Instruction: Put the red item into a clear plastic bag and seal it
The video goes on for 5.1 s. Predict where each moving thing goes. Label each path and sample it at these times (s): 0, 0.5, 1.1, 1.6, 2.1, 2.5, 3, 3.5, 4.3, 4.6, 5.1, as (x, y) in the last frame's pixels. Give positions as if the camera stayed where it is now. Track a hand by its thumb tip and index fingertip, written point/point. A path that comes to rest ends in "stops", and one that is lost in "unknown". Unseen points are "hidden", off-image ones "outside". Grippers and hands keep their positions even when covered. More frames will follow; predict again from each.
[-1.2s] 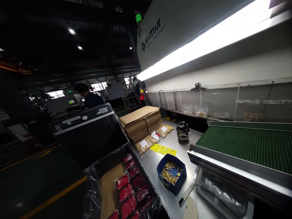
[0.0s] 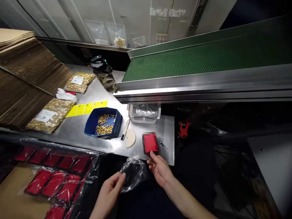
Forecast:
red and black plastic part: (150, 144) (150, 173) (158, 163) (163, 156) (157, 165) (157, 156) (152, 155) (152, 155) (154, 156) (152, 155) (152, 154)
clear plastic bag: (133, 173) (141, 163) (155, 154) (162, 151) (156, 160) (159, 153) (151, 154) (152, 155) (152, 158) (151, 156) (151, 154)
left hand: (126, 175)/(120, 189) (134, 167)/(133, 181) (144, 160)/(144, 163) (160, 172)/(162, 170) (151, 159)/(147, 156) (153, 164)/(150, 163) (144, 155)/(138, 159) (146, 156)/(140, 163) (135, 160)/(130, 167) (139, 158)/(136, 166) (145, 161)/(148, 158)
right hand: (151, 152)/(151, 156) (164, 186)/(160, 183) (161, 175)/(159, 170) (166, 173)/(162, 169) (157, 181)/(154, 176) (158, 166)/(156, 163) (158, 166)/(157, 152) (162, 154)/(162, 158) (172, 154)/(175, 160) (164, 145)/(164, 150) (161, 154)/(158, 149)

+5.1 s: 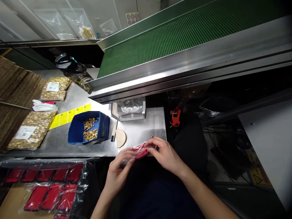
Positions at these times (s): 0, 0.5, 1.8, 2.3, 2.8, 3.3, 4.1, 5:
red and black plastic part: (140, 152) (140, 153) (147, 170) (150, 188) (151, 192) (153, 179) (151, 180) (157, 194)
clear plastic bag: (138, 153) (138, 153) (147, 172) (152, 194) (152, 195) (152, 183) (153, 181) (158, 193)
left hand: (133, 161)/(136, 157) (140, 151)/(138, 141) (146, 169)/(147, 152) (146, 163)/(156, 170) (146, 165)/(154, 171) (136, 173)/(151, 169) (156, 185)/(150, 162) (147, 192)/(145, 162)
right hand: (149, 150)/(144, 146) (142, 152)/(133, 149) (146, 154)/(147, 154) (153, 173)/(152, 176) (153, 179)/(155, 169) (162, 180)/(164, 184) (162, 195)/(161, 191) (159, 166)/(158, 169)

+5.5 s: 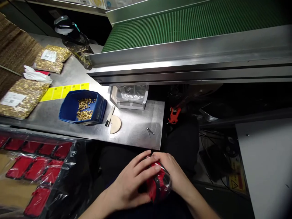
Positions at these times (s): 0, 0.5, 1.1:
red and black plastic part: (156, 181) (137, 170) (141, 166)
clear plastic bag: (157, 181) (136, 167) (139, 162)
left hand: (152, 196)/(156, 166) (134, 150)/(143, 158) (130, 153)/(145, 156)

